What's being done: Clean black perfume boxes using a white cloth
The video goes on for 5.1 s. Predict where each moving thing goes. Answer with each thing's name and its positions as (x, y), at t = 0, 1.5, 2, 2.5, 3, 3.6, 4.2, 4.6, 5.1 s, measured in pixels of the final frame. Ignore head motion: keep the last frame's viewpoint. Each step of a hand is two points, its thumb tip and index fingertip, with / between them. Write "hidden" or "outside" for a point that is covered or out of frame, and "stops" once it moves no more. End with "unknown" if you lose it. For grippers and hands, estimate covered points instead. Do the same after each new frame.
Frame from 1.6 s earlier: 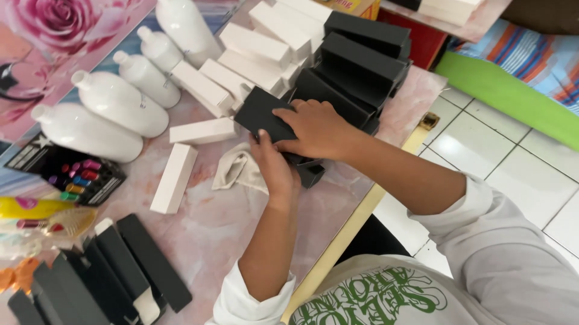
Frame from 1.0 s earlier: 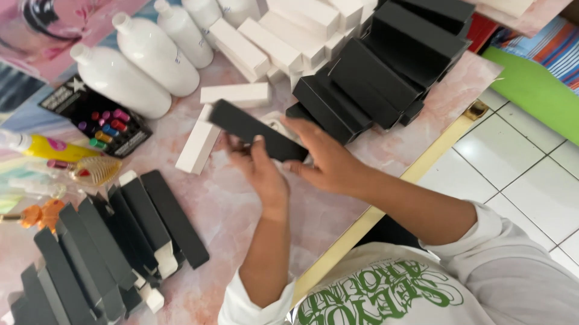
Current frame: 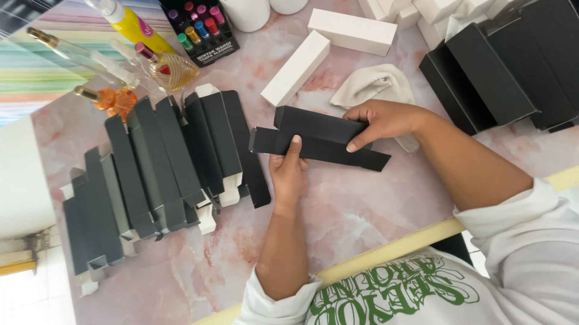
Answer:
black perfume box: (319, 138) (339, 121) (336, 122) (335, 118) (335, 122) (336, 120) (336, 121) (330, 128) (333, 124)
white cloth: (373, 88) (386, 102) (328, 137) (319, 143) (327, 171) (319, 162) (330, 167) (340, 114) (340, 115)
left hand: (297, 138)/(291, 129) (332, 148)/(318, 136) (325, 174)/(302, 147) (320, 176)/(297, 152) (307, 184)/(298, 157) (306, 184)/(298, 153) (307, 185)/(296, 152) (322, 174)/(327, 152) (339, 171)/(331, 147)
right hand: (351, 154)/(334, 133) (380, 85)/(378, 74) (332, 158)/(325, 142) (326, 151)/(318, 141) (332, 183)/(323, 176) (321, 166)/(313, 154) (332, 175)/(321, 168) (345, 127)/(337, 117) (343, 121)/(334, 115)

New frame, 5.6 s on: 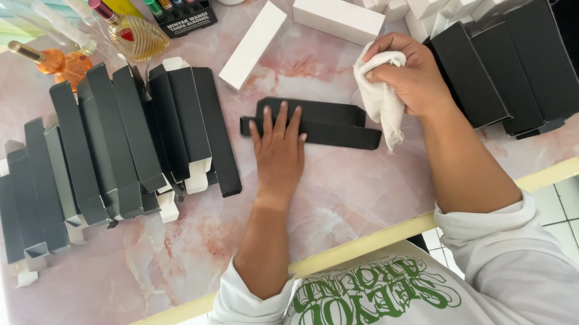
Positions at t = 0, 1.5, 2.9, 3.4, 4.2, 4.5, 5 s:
black perfume box: (311, 124) (312, 124) (325, 109) (314, 117) (314, 107) (317, 122) (308, 107)
white cloth: (380, 92) (326, 114) (328, 117) (315, 99) (342, 126) (359, 67) (315, 107)
left hand: (301, 134)/(301, 107) (309, 176)/(307, 153) (310, 154)/(282, 123) (304, 164)/(275, 124) (314, 164)/(297, 139) (319, 142)/(324, 119) (299, 139)/(299, 111)
right hand: (371, 74)/(371, 59) (328, 120)/(308, 110) (329, 118)/(326, 102) (317, 99)/(315, 93) (332, 126)/(322, 118) (347, 71)/(349, 55) (318, 113)/(313, 99)

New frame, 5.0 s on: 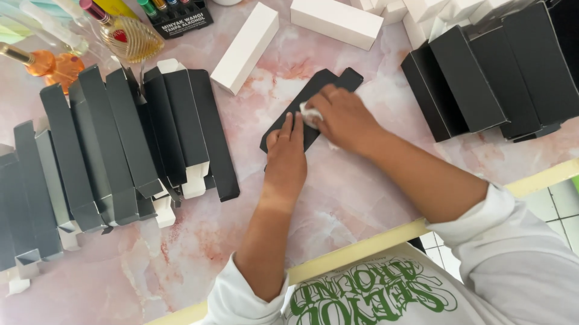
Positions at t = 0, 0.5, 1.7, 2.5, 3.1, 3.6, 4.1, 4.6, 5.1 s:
black perfume box: (306, 114) (306, 120) (310, 111) (315, 108) (306, 118) (306, 124) (311, 121) (318, 126) (310, 122)
white cloth: (312, 114) (303, 115) (290, 152) (320, 132) (296, 133) (322, 90) (335, 84) (285, 184) (338, 96)
left hand: (296, 145)/(297, 117) (296, 153)/(267, 120) (285, 166)/(266, 128) (302, 153)/(267, 124) (299, 171)/(251, 132) (306, 163)/(254, 132) (301, 162)/(281, 133) (274, 145)/(255, 117) (294, 155)/(268, 124)
right hand: (315, 120)/(311, 105) (308, 121)/(303, 109) (289, 153)/(273, 154) (317, 134)/(314, 109) (301, 142)/(284, 134) (334, 99)/(312, 82) (334, 85)/(325, 69) (286, 189)/(279, 175) (336, 106)/(322, 86)

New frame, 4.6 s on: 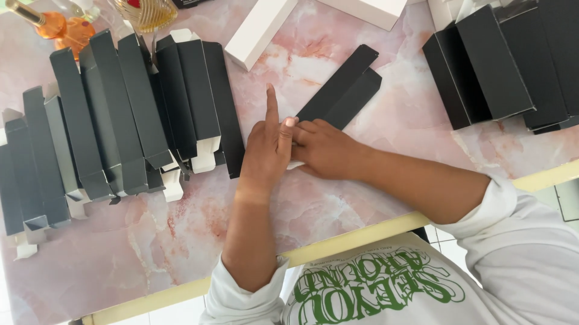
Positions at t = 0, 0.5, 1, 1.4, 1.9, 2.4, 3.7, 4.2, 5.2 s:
black perfume box: (335, 101) (327, 97) (321, 99) (319, 48) (284, 57) (344, 61) (354, 65) (321, 72) (326, 68)
white cloth: (294, 162) (355, 74) (323, 76) (401, 27) (335, 88) (384, 38) (403, 29) (391, 33) (354, 131)
left hand: (289, 119)/(269, 89) (308, 131)/(282, 97) (305, 140)/(284, 109) (320, 110)/(317, 108) (308, 104)/(296, 87) (342, 119)/(335, 100) (340, 125)/(341, 108) (326, 122)/(316, 102) (324, 110)/(320, 104)
right hand: (295, 168)/(289, 154) (352, 84)/(339, 62) (332, 87)/(316, 67) outside (351, 74)/(343, 66) (374, 50)/(392, 28) (381, 37)/(383, 29) (396, 34)/(374, 31) (341, 104)/(346, 87)

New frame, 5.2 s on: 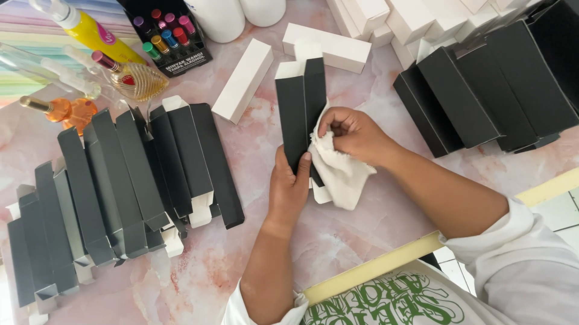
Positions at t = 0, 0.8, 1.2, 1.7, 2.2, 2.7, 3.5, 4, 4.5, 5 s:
black perfume box: (302, 117) (256, 120) (256, 120) (203, 169) (250, 165) (311, 149) (290, 135) (236, 175) (244, 167) (245, 168)
white cloth: (339, 168) (340, 158) (331, 174) (324, 136) (320, 160) (330, 120) (357, 115) (350, 109) (348, 95) (335, 130)
left hand: (305, 155)/(302, 149) (288, 151)/(269, 140) (269, 146)/(272, 135) (237, 163)/(213, 168) (288, 153)/(270, 141) (324, 171)/(297, 143) (322, 167)/(309, 147) (257, 151)/(245, 140) (270, 149)/(259, 137) (270, 154)/(251, 141)
right hand: (323, 144)/(325, 129) (340, 151)/(338, 136) (327, 167)/(316, 153) (330, 137)/(333, 121) (317, 141)/(330, 129) (338, 125)/(338, 97) (344, 107)/(351, 88) (337, 101)/(338, 84) (345, 93)/(337, 87) (363, 74)/(335, 79)

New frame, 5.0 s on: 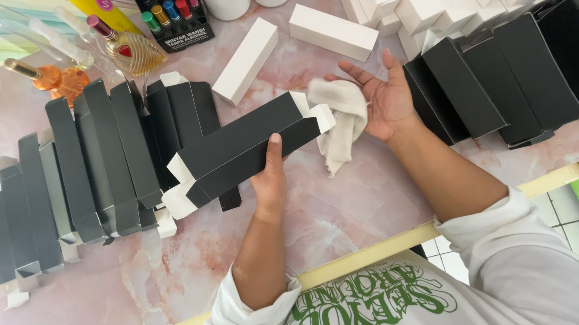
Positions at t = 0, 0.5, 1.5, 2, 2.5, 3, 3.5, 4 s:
black perfume box: (248, 150) (239, 156) (272, 138) (265, 135) (271, 136) (256, 128) (252, 148) (272, 162)
white cloth: (340, 117) (336, 136) (339, 122) (320, 123) (316, 116) (327, 133) (332, 123) (332, 134)
left hand: (275, 136)/(255, 123) (263, 135)/(253, 125) (296, 132)/(285, 121) (290, 132)/(283, 125) (298, 135)/(294, 129) (294, 139)/(285, 123) (293, 133)/(289, 126) (315, 139)/(302, 125)
right hand: (374, 62)/(345, 65) (322, 129)/(323, 106) (335, 131)/(334, 107) (327, 141)/(316, 120) (330, 133)/(325, 123) (336, 130)/(325, 112) (335, 117)/(333, 102) (332, 125)/(330, 132)

